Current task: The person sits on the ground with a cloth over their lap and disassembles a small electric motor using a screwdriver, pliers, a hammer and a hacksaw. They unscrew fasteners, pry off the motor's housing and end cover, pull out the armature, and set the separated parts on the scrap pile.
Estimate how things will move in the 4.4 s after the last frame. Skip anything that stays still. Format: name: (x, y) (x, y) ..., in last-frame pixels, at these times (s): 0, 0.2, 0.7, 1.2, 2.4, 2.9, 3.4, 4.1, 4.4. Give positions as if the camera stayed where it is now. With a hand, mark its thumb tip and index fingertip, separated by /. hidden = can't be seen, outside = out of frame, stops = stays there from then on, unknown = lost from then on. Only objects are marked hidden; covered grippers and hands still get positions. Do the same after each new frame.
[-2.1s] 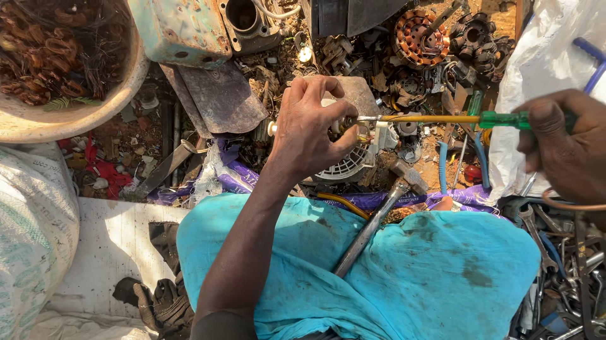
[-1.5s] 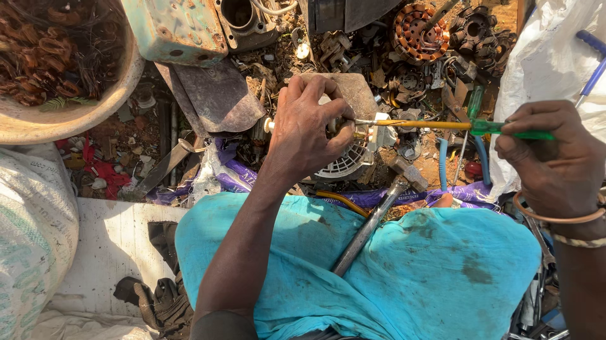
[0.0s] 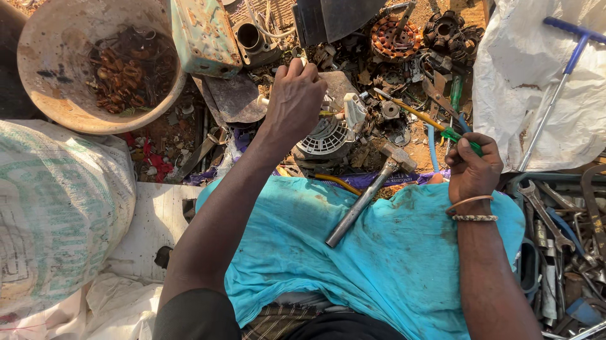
green-handled screwdriver with yellow shaft: (435, 124) (435, 123) (439, 120) (439, 111) (445, 123) (465, 130) (466, 141) (337, 181) (410, 149)
small electric motor with white vented cover: (324, 128) (324, 128) (324, 128) (324, 128) (324, 128) (324, 128) (331, 117) (331, 113) (331, 110)
left hand: (320, 94)/(318, 93) (316, 95)/(312, 99) (131, 179)/(150, 176) outside unknown
right hand: (463, 140)/(470, 136) (463, 139)/(470, 135) (468, 138)/(475, 133) (476, 140)/(485, 136) (479, 138)/(486, 133) (497, 141)/(520, 134) (476, 138)/(491, 128) (336, 180)/(341, 175) (476, 113)/(429, 128)

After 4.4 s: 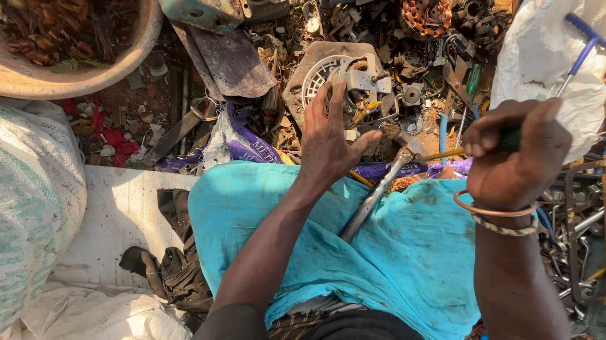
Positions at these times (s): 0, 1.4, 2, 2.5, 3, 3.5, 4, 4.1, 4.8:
green-handled screwdriver with yellow shaft: (466, 150) (455, 88) (454, 99) (457, 105) (450, 111) (446, 98) (450, 76) (426, 98) (455, 127)
small electric motor with white vented cover: (350, 90) (344, 96) (344, 94) (340, 90) stops
left hand: (368, 135)/(341, 88) (369, 115)/(392, 109) (365, 128)/(364, 90) (366, 126)/(362, 90) (371, 128)/(362, 101) (366, 120)/(358, 94) (369, 122)/(360, 99) (366, 121)/(359, 99) (371, 124)/(378, 95)
right hand: (569, 121)/(489, 127) (586, 59)/(519, 76) (568, 83)/(511, 96) (571, 78)/(511, 100) (558, 107)/(505, 116) (551, 91)/(497, 108) (530, 17)/(490, 78) (510, 51)/(467, 92) (561, 124)/(523, 140)

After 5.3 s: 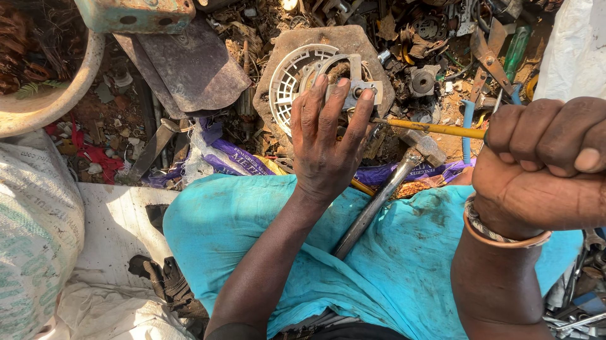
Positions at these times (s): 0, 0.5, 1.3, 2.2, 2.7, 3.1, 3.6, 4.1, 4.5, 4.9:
green-handled screwdriver with yellow shaft: (479, 134) (480, 134) (472, 131) (468, 116) (483, 90) (485, 81) (495, 98) (502, 104) (500, 100) (502, 109)
left hand: (374, 125)/(372, 100) (365, 131)/(357, 97) (361, 129)/(353, 98) (363, 125)/(356, 96) (360, 122)/(356, 94) (363, 121)/(359, 92) (367, 117)/(364, 88) (369, 112)/(365, 83) stops
right hand: outside/(571, 166) outside/(562, 169) outside/(570, 128) outside/(568, 103) outside/(586, 74) outside/(593, 61) (565, 84)/(571, 71) (548, 108)/(582, 90) (533, 119)/(564, 88) (544, 121)/(574, 96)

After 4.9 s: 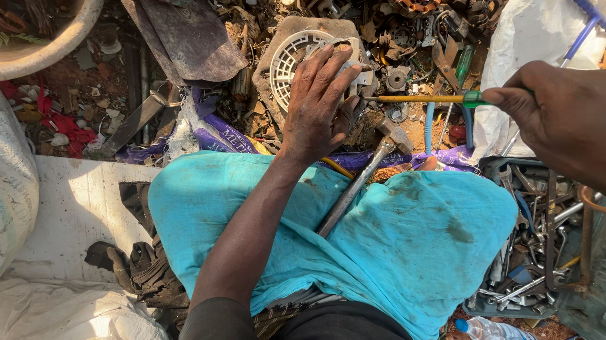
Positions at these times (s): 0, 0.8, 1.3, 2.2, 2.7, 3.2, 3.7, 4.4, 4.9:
green-handled screwdriver with yellow shaft: (460, 99) (452, 97) (459, 95) (460, 89) (459, 86) (459, 94) (462, 90) (381, 121) (383, 129)
right hand: (491, 108)/(511, 89) (491, 107)/(495, 94) (482, 102)/(498, 80) (430, 96)/(464, 68) (419, 96)/(451, 74) (408, 89)/(429, 70) (411, 97)/(436, 74) (358, 117)/(359, 109) (362, 114)/(369, 107)

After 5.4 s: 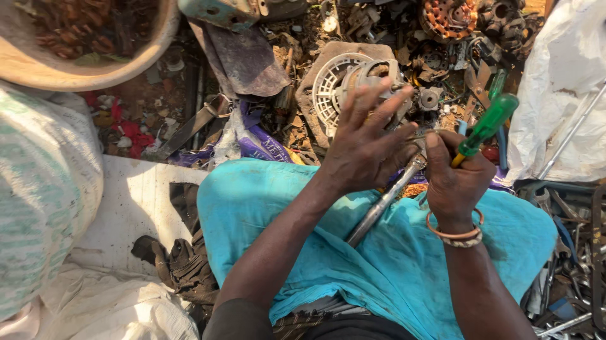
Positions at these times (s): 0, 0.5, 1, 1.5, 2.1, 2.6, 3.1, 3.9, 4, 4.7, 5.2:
green-handled screwdriver with yellow shaft: (460, 157) (410, 191) (462, 141) (437, 150) (433, 147) (429, 149) (420, 148) (456, 149) (457, 152) (461, 149) (468, 143)
small electric motor with white vented cover: (358, 93) (358, 93) (358, 93) (353, 89) (343, 82) (351, 86) (351, 90) stops
small metal screw: (420, 138) outside hidden hidden hidden hidden hidden hidden hidden hidden hidden
left hand: (408, 147)/(408, 126) outside (210, 152)/(198, 137) (389, 98)/(360, 49) (378, 96)/(332, 63) (358, 116)/(353, 56) (349, 123)/(360, 70) (408, 157)/(394, 115) (407, 159)/(395, 120) (403, 167)/(416, 149) (405, 170)/(415, 154)
right hand: (433, 137)/(433, 132) (380, 186)/(379, 177) (453, 142)/(446, 134) (437, 150)/(436, 147) (413, 151)/(431, 150) (408, 151)/(427, 151) (404, 147)/(419, 136) (460, 156)/(499, 159) (461, 161)/(501, 167) (475, 162)/(515, 167) (491, 159)/(512, 158)

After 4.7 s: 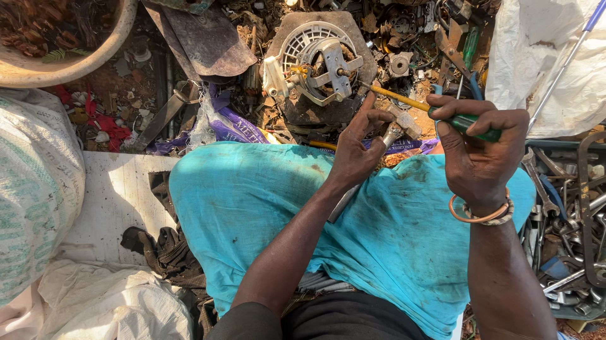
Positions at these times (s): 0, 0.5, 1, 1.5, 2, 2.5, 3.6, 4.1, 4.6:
green-handled screwdriver with yellow shaft: (425, 109) (429, 101) (429, 110) (421, 110) (420, 101) (425, 91) (418, 85) (425, 84) (413, 86)
left hand: (381, 139)/(392, 119) (384, 142)/(391, 124) (342, 108)/(331, 47) (317, 103)/(333, 56) (313, 96)/(328, 49) (325, 98)/(334, 48) (334, 99)/(331, 51) (333, 97)/(332, 49) (329, 96)/(331, 46)
right hand: (441, 121)/(479, 121) (452, 114)/(474, 111) (431, 116)/(430, 104) (446, 134)/(441, 114) (419, 103)/(430, 117) (424, 96)/(443, 107) (437, 103)/(455, 88) (447, 88)/(474, 84) (432, 91)/(435, 82)

